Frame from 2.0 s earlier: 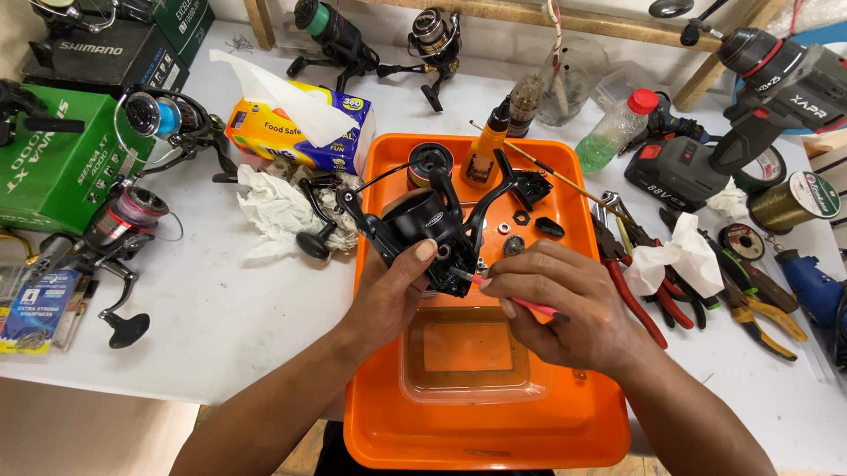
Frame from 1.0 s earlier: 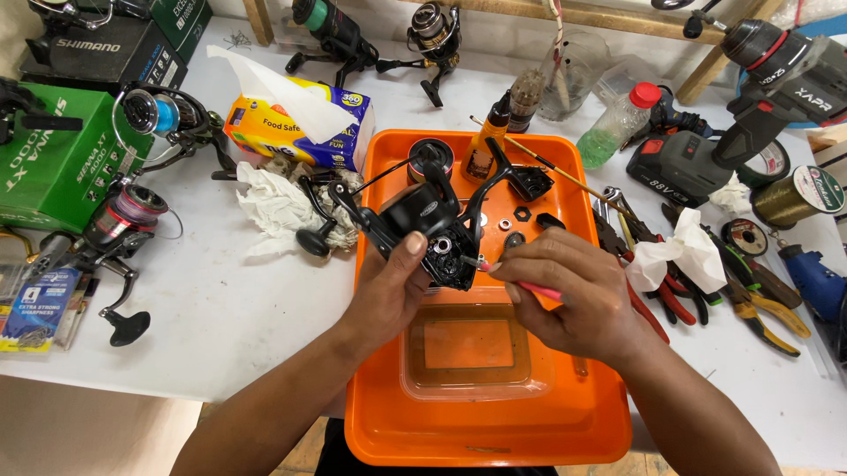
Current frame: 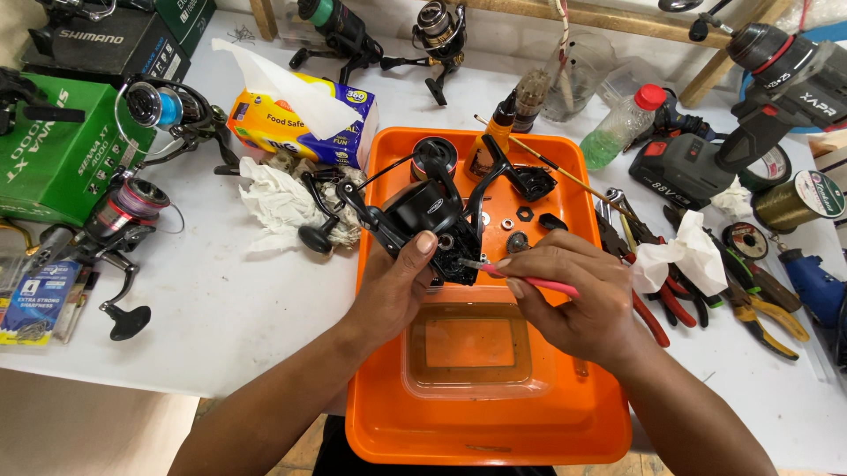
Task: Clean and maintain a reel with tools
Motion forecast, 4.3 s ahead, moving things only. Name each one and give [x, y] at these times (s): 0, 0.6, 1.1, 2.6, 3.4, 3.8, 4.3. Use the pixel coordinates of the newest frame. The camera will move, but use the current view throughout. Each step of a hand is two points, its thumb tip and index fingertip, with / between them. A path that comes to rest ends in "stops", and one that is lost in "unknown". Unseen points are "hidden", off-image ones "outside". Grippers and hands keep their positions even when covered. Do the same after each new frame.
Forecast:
black spinning reel body: [429, 218] [431, 221] [407, 205] [407, 208] [427, 218] stops
small pink-handled brush: [521, 278] [526, 277] [614, 259] [566, 222] [545, 215] [487, 211] [485, 214]
small grey gear: hidden hidden [551, 264] [546, 264] [486, 266] [447, 262] [449, 263]
left hand: [436, 232]/[443, 199] [442, 239]/[446, 208] [409, 223]/[409, 188] [411, 225]/[404, 184] [426, 238]/[430, 201] [429, 243]/[428, 201] [431, 244]/[428, 200]
right hand: [508, 278]/[493, 274] [509, 277]/[494, 274] [626, 273]/[587, 251] [553, 279]/[545, 249] [492, 281]/[489, 269] [461, 268]/[464, 267] [458, 271]/[466, 268]

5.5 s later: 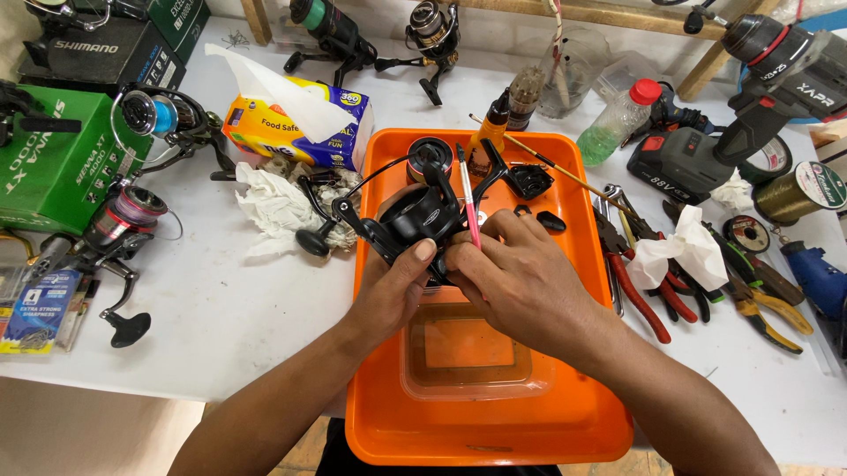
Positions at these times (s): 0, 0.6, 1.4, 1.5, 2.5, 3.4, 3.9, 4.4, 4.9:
black spinning reel body: [426, 222] [370, 195] [313, 169] [306, 168] [308, 169] [403, 213] [419, 227] [424, 232] [425, 233]
small pink-handled brush: [471, 216] [608, 206] [471, 205] [443, 199] [418, 190] [513, 246] [501, 253] [498, 254] [515, 244]
small grey gear: hidden [408, 233] [355, 210] [348, 207] [345, 210] [420, 253] [430, 266] stops
left hand: [427, 247]/[424, 202] [366, 211]/[390, 175] [311, 192]/[299, 152] [309, 189]/[298, 154] [273, 185]/[309, 152] [407, 280]/[397, 210] [427, 298]/[408, 205] [432, 297]/[420, 203] [435, 298]/[423, 201]
right hand: [452, 263]/[463, 273] [599, 231]/[561, 188] [464, 215]/[452, 209] [429, 209]/[422, 202] [407, 201]/[403, 201] [497, 247]/[481, 244] [492, 251]/[473, 254] [491, 250]/[472, 258] [507, 243]/[490, 249]

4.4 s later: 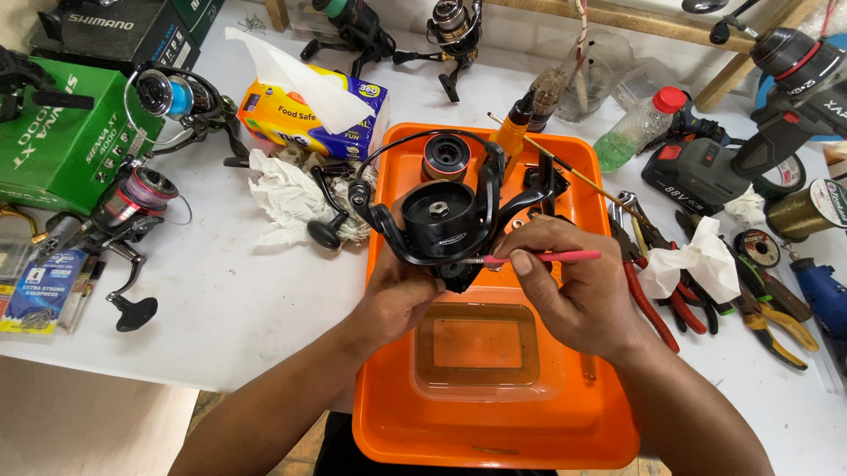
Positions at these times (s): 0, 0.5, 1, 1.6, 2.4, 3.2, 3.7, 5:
black spinning reel body: [446, 230] [448, 231] [447, 230] [446, 229] [448, 229] [373, 185] [303, 159] [430, 219]
small pink-handled brush: [527, 258] [543, 248] [540, 252] [534, 264] [528, 271] [572, 219] [422, 192] [515, 238]
small grey gear: [451, 268] [453, 269] [454, 268] [454, 270] [455, 271] [403, 223] [350, 197] [438, 259]
left hand: [450, 297]/[444, 201] [453, 298]/[448, 199] [451, 296]/[440, 199] [452, 300]/[443, 203] [453, 297]/[451, 212] [407, 252]/[399, 167] [354, 224]/[300, 151] [438, 288]/[411, 194]
right hand: [520, 253]/[499, 260] [535, 247]/[516, 252] [530, 252]/[506, 255] [524, 265]/[503, 267] [516, 270]/[492, 276] [557, 209]/[536, 208] [412, 194]/[411, 195] [507, 232]/[484, 240]

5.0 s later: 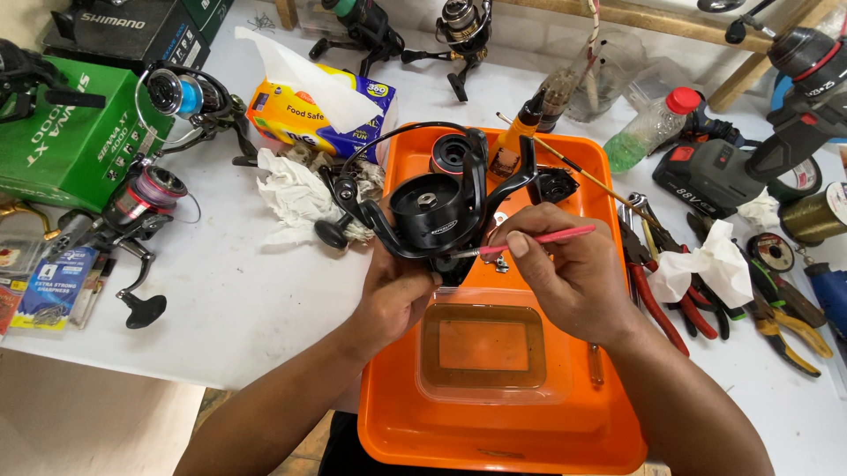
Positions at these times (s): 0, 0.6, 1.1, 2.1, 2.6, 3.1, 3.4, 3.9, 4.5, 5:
black spinning reel body: [437, 221] [440, 222] [439, 220] [441, 223] [440, 220] [435, 218] [352, 178] [328, 172] [386, 197] [428, 219]
small pink-handled brush: [523, 242] [529, 245] [536, 245] [530, 247] [534, 251] [529, 255] [525, 202] [428, 200] [532, 233] [534, 251]
small grey gear: [445, 262] [449, 263] [450, 264] [452, 266] [449, 264] [445, 261] [388, 219] [370, 213] [412, 240] [439, 261]
left hand: [444, 290]/[418, 196] [450, 299]/[428, 197] [445, 300]/[426, 203] [449, 298]/[435, 207] [449, 296]/[432, 203] [442, 294]/[426, 212] [388, 251]/[364, 182] [376, 242]/[320, 162] [406, 268]/[386, 197] [439, 289]/[431, 210]
right hand: [515, 235]/[492, 244] [519, 241]/[493, 247] [527, 243]/[501, 250] [522, 242]/[497, 251] [526, 249]/[502, 255] [519, 256]/[497, 260] [516, 194]/[505, 200] [416, 205]/[418, 200] [523, 231]/[497, 237] [529, 246]/[501, 252]

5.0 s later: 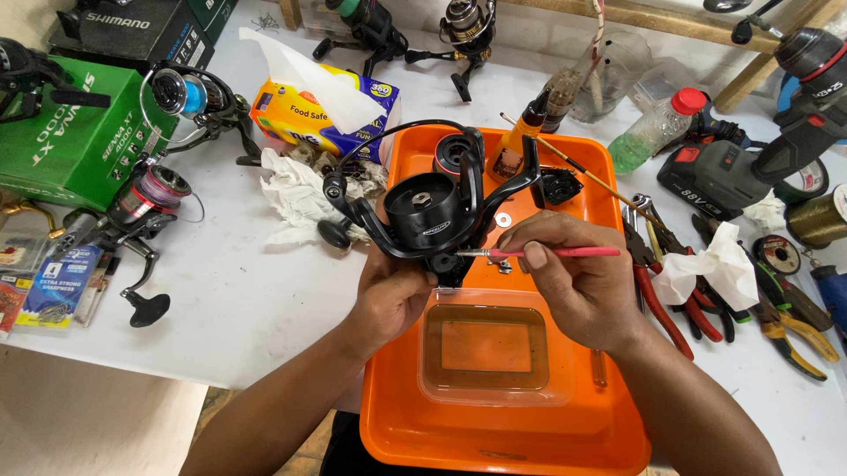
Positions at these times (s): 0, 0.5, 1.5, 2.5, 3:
black spinning reel body: [431, 219] [437, 222] [440, 223] [317, 177] [339, 180]
small pink-handled brush: [537, 253] [519, 267] [532, 267] [431, 204] [460, 202]
small grey gear: [442, 262] [447, 266] [450, 266] [361, 213] [379, 219]
left hand: [442, 290]/[434, 211] [443, 298]/[429, 211] [449, 299]/[441, 216] [382, 240]/[324, 161] [380, 254]/[341, 190]
right hand: [533, 248]/[504, 254] [513, 268]/[488, 270] [525, 265]/[501, 273] [414, 206]/[416, 205] [452, 202]/[444, 206]

